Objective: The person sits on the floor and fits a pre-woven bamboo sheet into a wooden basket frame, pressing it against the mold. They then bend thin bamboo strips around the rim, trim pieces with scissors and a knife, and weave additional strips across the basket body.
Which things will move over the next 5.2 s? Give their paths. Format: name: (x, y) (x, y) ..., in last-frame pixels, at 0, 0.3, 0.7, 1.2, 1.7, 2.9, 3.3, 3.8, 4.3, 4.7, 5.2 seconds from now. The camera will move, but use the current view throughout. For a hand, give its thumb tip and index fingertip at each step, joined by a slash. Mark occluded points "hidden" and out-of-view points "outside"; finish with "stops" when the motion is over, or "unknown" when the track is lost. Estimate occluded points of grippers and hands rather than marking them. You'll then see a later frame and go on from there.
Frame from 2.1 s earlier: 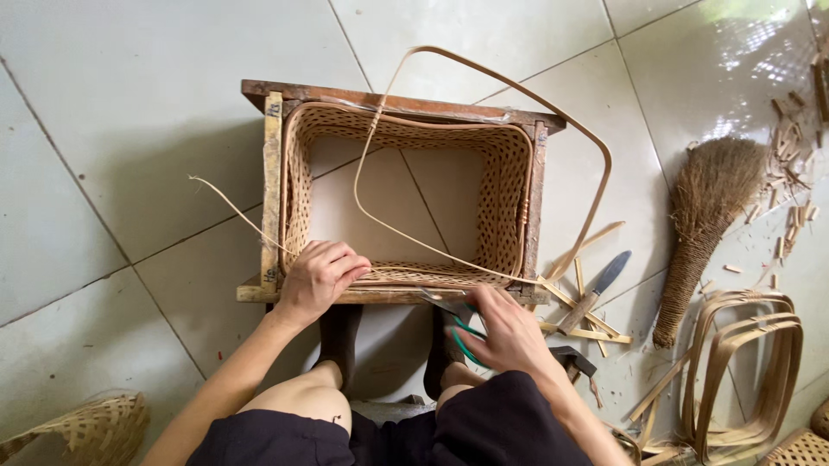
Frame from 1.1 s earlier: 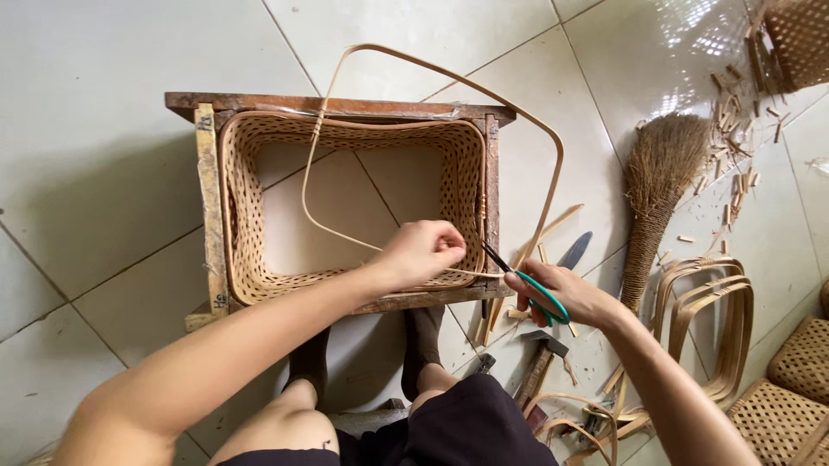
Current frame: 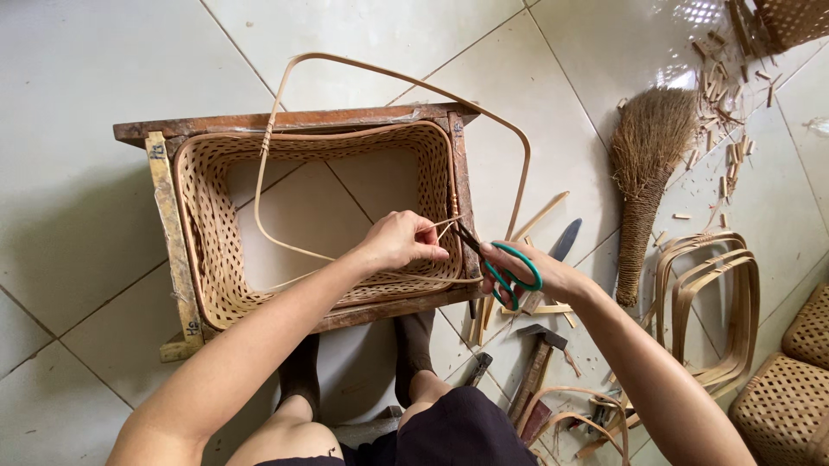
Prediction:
green-handled scissors: (495, 260) (524, 253) (531, 313) (494, 337) stops
long wooden-handled knife: (560, 251) (560, 251) (560, 251) (560, 251) (560, 251) (542, 291) (538, 270) (447, 307) (493, 303) (534, 301) (519, 277)
bent bamboo rim hoop: (420, 83) (420, 83) (420, 83) (420, 83) (501, 7) (449, 99) (423, 124) (406, 95) (443, 110) (449, 112) (491, 229)
thin bamboo binding strand: (369, 255) (365, 241) outside outside stops
left hand: (443, 260)/(423, 254) (431, 251)/(408, 243) (17, 284)/(5, 299) (215, 230)/(207, 218) (308, 221)/(338, 193) (358, 338)/(378, 315) (378, 333)/(390, 317) (379, 312)/(390, 297) (398, 317)/(413, 302) (396, 322)/(407, 311) (301, 322)/(304, 299)
right hand: (486, 244)/(488, 274) (521, 249)/(515, 257) (519, 311)/(535, 311) (368, 274)/(365, 235) (420, 273)/(432, 224) (542, 287)/(559, 278) (535, 264)/(544, 251) (422, 327)/(466, 261) (491, 290)/(500, 257) (546, 315)/(560, 251) (515, 269)/(525, 254)

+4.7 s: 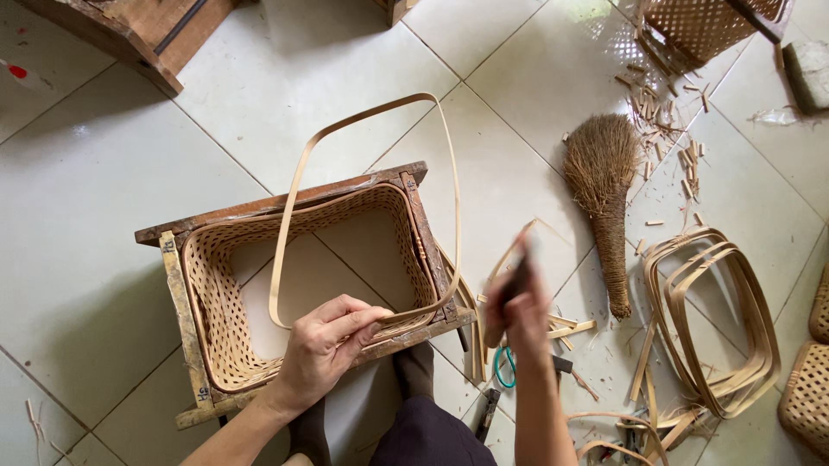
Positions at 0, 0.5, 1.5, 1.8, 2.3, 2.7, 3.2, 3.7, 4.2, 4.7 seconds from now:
long wooden-handled knife: (512, 287) (515, 289) (423, 306) stops
bent bamboo rim hoop: (369, 111) (416, 166) (359, 171) (354, 169) (338, 176) (331, 174) (334, 176) (323, 180) (314, 157) (316, 171)
left hand: (376, 325)/(385, 312) (271, 317)/(273, 295) (263, 375)/(261, 354) (263, 374)/(260, 363) (254, 378)/(250, 369) (281, 397)/(252, 368) (284, 397)/(256, 369) (277, 398)/(253, 375) (275, 392)/(251, 369) (276, 386)/(247, 365)
right hand: (521, 295)/(526, 237) (509, 280)/(517, 265) (351, 359)/(302, 345) (342, 356)/(301, 347) (317, 351)/(284, 349) (318, 355)/(294, 352) (327, 358)/(306, 356) (358, 241)/(341, 228) (413, 171)/(418, 175) (423, 214)/(435, 208)

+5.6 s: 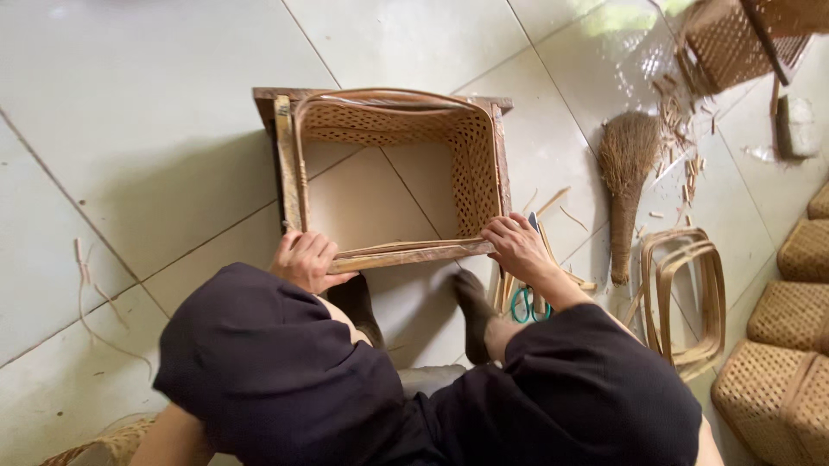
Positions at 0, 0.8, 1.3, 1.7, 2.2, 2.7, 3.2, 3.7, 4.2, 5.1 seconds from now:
bent bamboo rim hoop: (394, 89) (390, 92) (404, 89) (409, 95) (438, 109) (437, 153) (434, 165) (435, 154) (434, 159) (426, 170)
left hand: (358, 269)/(331, 247) (354, 281)/(332, 254) (364, 289)/(341, 268) (375, 287)/(351, 268) (392, 288)/(368, 266) (338, 163)/(315, 158) (336, 175)/(307, 172) (332, 150)/(334, 126) (442, 156)/(441, 152) (444, 168)/(436, 164)
right hand: (489, 253)/(481, 231) (418, 238)/(413, 218) (311, 182)/(319, 185) (314, 188)/(326, 186) (432, 112)/(423, 105) (433, 156)/(429, 151) (426, 170)/(423, 163) (426, 158)/(423, 151) (511, 144)/(524, 129) (529, 178)/(531, 181)

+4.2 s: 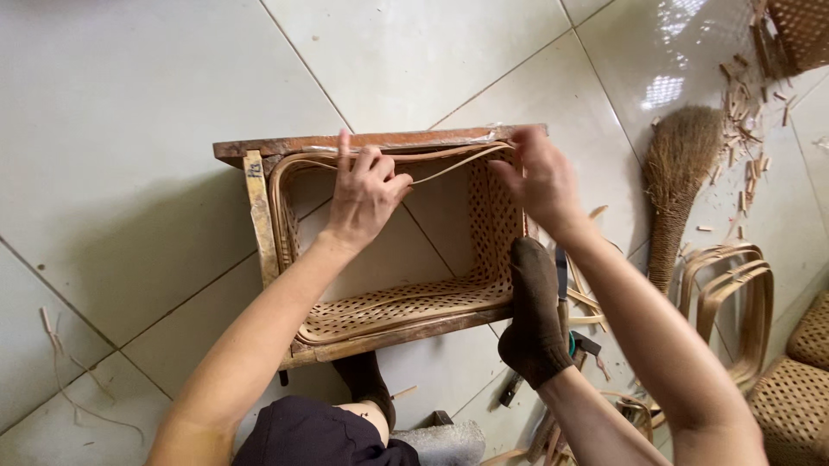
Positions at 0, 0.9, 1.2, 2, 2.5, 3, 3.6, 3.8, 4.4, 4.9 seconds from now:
bent bamboo rim hoop: (402, 183) (398, 189) (385, 188) (335, 228) (322, 247) (333, 243) (338, 247) (335, 245) (324, 226) (322, 203)
left hand: (410, 180)/(409, 176) (413, 194)/(404, 189) (400, 190)/(393, 178) (346, 237)/(336, 233) (344, 245)/(332, 216) (363, 242)/(325, 190) (369, 243)/(333, 197) (368, 242)/(332, 198) (363, 224)/(325, 190) (226, 364)/(227, 358)
right hand: (493, 164)/(510, 145) (520, 191)/(523, 194) (531, 221)/(545, 226) (463, 224)/(453, 180) (422, 267)/(418, 217) (302, 410)/(316, 390) (301, 405)/(316, 385) (302, 404)/(317, 383) (293, 400)/(307, 382) (303, 371)/(314, 353)

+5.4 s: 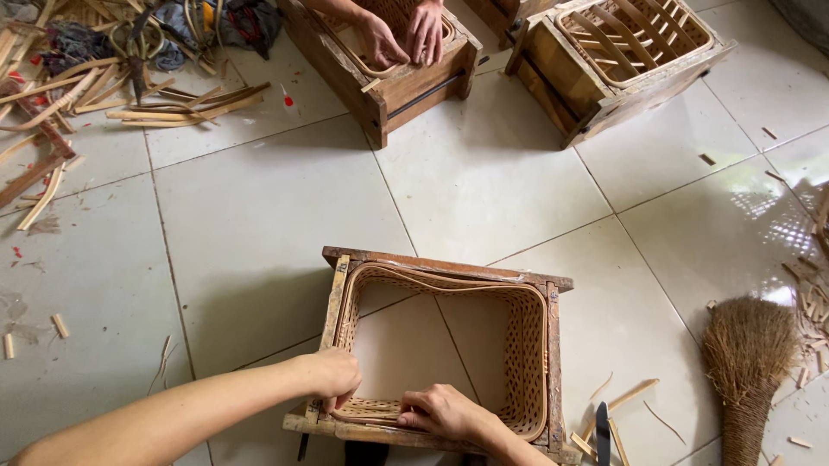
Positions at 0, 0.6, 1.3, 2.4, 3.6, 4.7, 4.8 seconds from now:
left hand: (326, 412)/(335, 406) (332, 389)/(346, 384) (369, 400)/(369, 392) (341, 412)/(333, 415) (347, 423)/(353, 414) (388, 402)/(392, 393) (391, 385)/(394, 378)
right hand: (400, 421)/(407, 415) (400, 395)/(410, 391) (407, 406)/(414, 402) (392, 429)/(400, 420) (396, 426)/(404, 417) (397, 407)/(400, 398) (404, 388)/(406, 382)

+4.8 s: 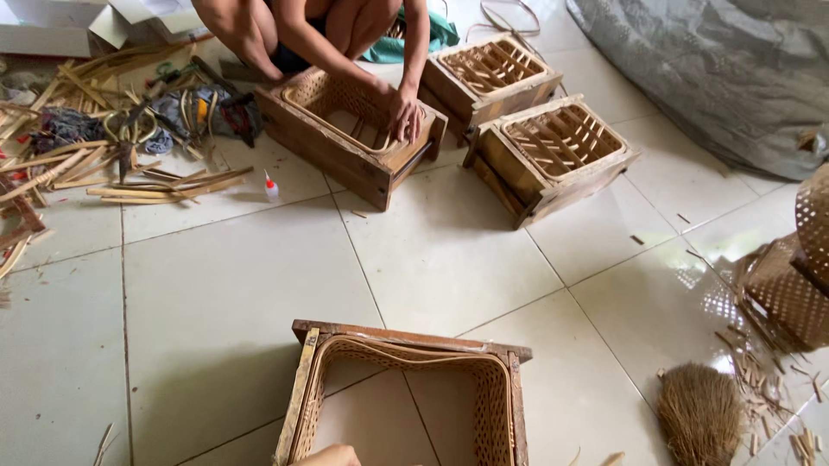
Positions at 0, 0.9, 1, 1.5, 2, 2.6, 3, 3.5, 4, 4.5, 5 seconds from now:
long wooden-handled knife: outside outside outside outside outside outside outside (617, 454) (603, 401) (605, 361) (649, 396)
bent bamboo rim hoop: (412, 364) (418, 390) (420, 393) (405, 406) (403, 425) (415, 412) (414, 429) (416, 408) (413, 407) (419, 390) (430, 376)
left hand: outside (411, 399)/(414, 390) (418, 390)/(417, 382) (415, 389)/(414, 385) (411, 427)/(410, 416) (424, 406)/(425, 400) (425, 422)/(423, 415) (424, 404)/(421, 399) (424, 403)/(421, 398) (428, 387)/(426, 381) (441, 386)/(444, 375)
right hand: outside outside outside outside outside outside outside (533, 408)/(538, 411) (512, 399)/(539, 402) (519, 376)/(547, 381) (563, 376)/(572, 380)

